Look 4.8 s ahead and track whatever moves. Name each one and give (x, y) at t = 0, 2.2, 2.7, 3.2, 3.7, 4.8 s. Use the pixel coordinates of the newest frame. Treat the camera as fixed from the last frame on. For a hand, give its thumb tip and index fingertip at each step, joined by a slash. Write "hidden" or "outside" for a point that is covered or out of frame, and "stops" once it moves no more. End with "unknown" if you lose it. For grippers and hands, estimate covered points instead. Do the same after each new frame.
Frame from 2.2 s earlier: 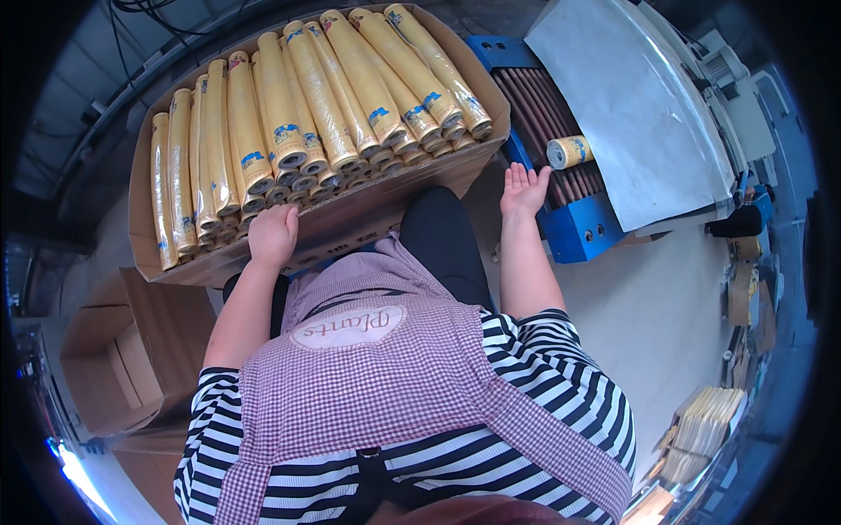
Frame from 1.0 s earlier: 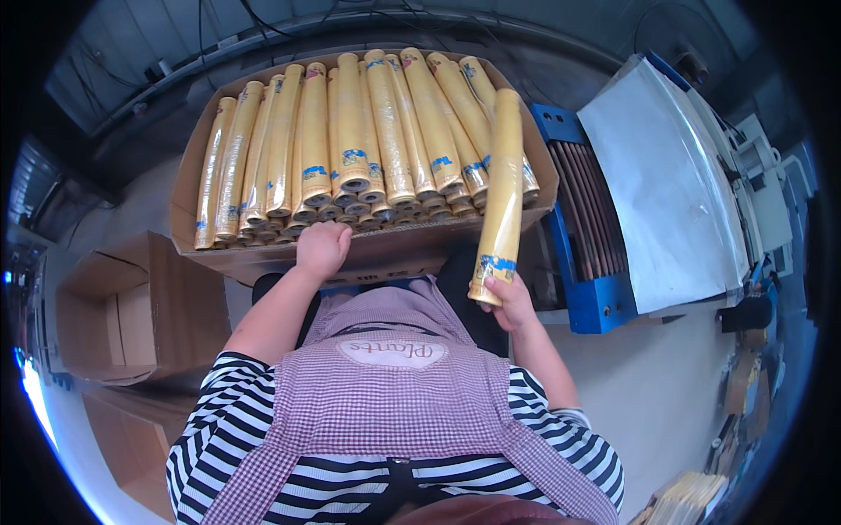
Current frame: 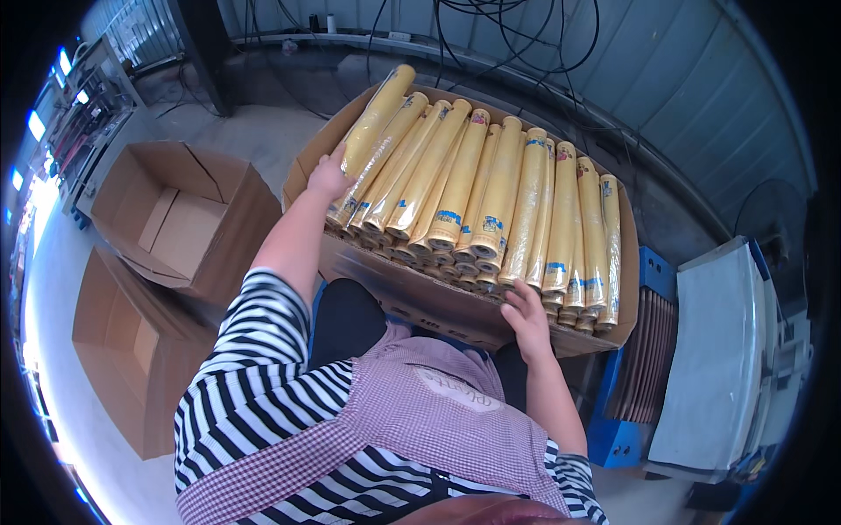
yellow plastic-wrapped roll: (372, 123) (358, 145) stops
yellow plastic-wrapped roll: hidden (674, 400) (674, 400) (674, 400) (635, 387) (398, 139)
left hand: (351, 183)/(348, 151) (453, 303)/(454, 292) (451, 302)/(457, 289) (452, 301)/(458, 288) (452, 302)/(458, 290) (378, 197)/(384, 173)
right hand: (501, 309)/(514, 281) (531, 364)/(537, 356) (546, 355)/(552, 350) (632, 395)/(620, 368) (589, 396)/(581, 382) (418, 309)/(428, 257)

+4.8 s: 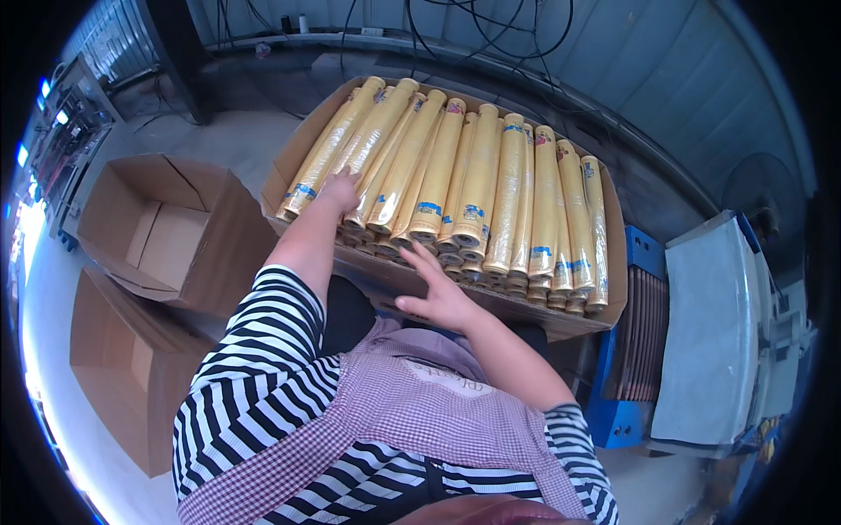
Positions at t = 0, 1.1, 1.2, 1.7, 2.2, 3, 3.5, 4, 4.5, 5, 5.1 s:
left hand: (356, 194)/(360, 170) (406, 270)/(412, 266) (403, 268)/(409, 264) (409, 268)/(413, 266) (398, 269)/(401, 258) (409, 262)/(412, 262) (409, 269)/(414, 266) (395, 273)/(400, 259) stops
right hand: (402, 303)/(408, 250) (544, 330)/(554, 325) (542, 330)/(551, 326) (549, 348)/(555, 340) (547, 353)/(554, 350) (556, 339)/(557, 334) (588, 359)/(581, 353) (595, 360)/(595, 356) (593, 358)/(591, 353) stops

